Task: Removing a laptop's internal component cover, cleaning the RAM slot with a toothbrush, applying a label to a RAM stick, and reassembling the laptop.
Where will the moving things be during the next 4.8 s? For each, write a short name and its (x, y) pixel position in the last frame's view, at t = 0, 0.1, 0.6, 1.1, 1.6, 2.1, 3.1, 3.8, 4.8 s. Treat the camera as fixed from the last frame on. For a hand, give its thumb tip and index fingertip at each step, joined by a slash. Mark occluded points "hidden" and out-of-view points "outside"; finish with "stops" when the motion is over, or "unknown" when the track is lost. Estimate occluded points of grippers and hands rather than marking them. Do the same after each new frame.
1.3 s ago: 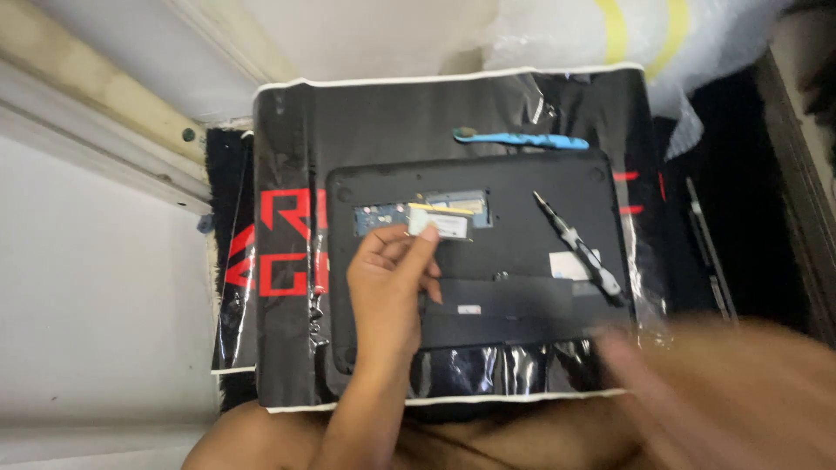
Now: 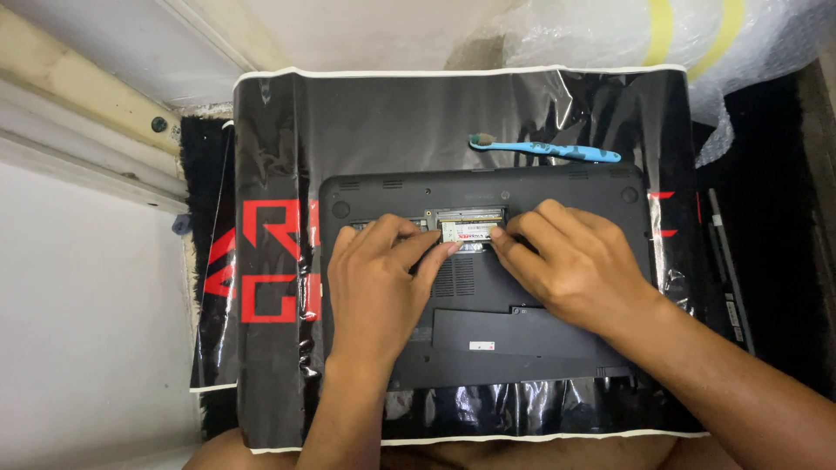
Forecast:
black laptop cover panel: (515, 334) (515, 334) (515, 334) (515, 334) (515, 334) (515, 334) (515, 334) (515, 334) (524, 291)
left hand: (451, 248)/(438, 236) (451, 244)/(437, 234) (449, 240)/(439, 230) (449, 240)/(438, 225) (452, 242)/(420, 180) (444, 241)/(420, 181) (444, 240)/(421, 183) (447, 243)/(425, 187) (359, 275)/(351, 252)
right hand: (499, 231)/(508, 242) (500, 230)/(507, 242) (502, 230)/(506, 239) (503, 236)/(500, 233) (501, 245)/(491, 166) (498, 243)/(483, 162) (500, 245)/(485, 154) (495, 246)/(485, 150) (542, 307)/(535, 303)

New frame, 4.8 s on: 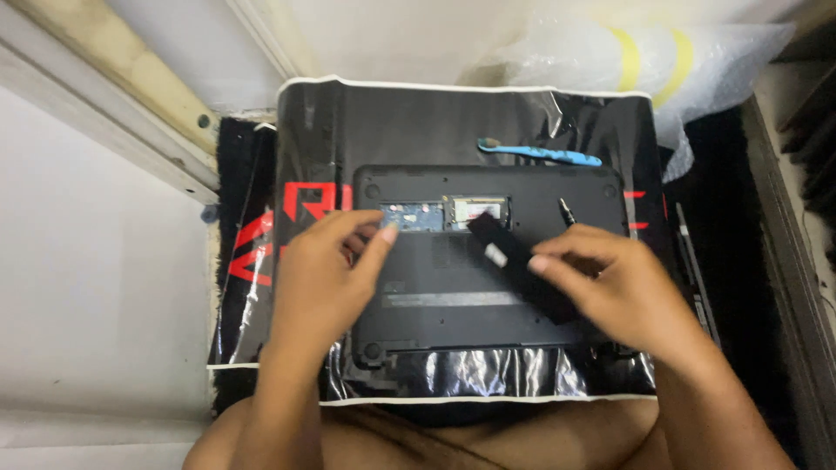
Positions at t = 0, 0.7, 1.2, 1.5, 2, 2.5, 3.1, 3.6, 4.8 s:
black laptop cover panel: (521, 268) (445, 212) (446, 214) stops
left hand: (389, 238)/(381, 221) (392, 212)/(395, 200) (388, 218)/(392, 204) (390, 222)/(392, 205) (387, 223)/(389, 202) (394, 220)/(347, 205) (382, 214)/(348, 208) (382, 211)/(350, 206) (379, 208)/(349, 206)
right hand: (538, 272)/(531, 271) (475, 208)/(464, 197) (495, 213)/(485, 197) (496, 218)/(487, 197) (497, 223)/(495, 194) (500, 243)/(499, 219) (483, 259)/(497, 227) (474, 258)/(498, 229) (484, 250)/(498, 229)

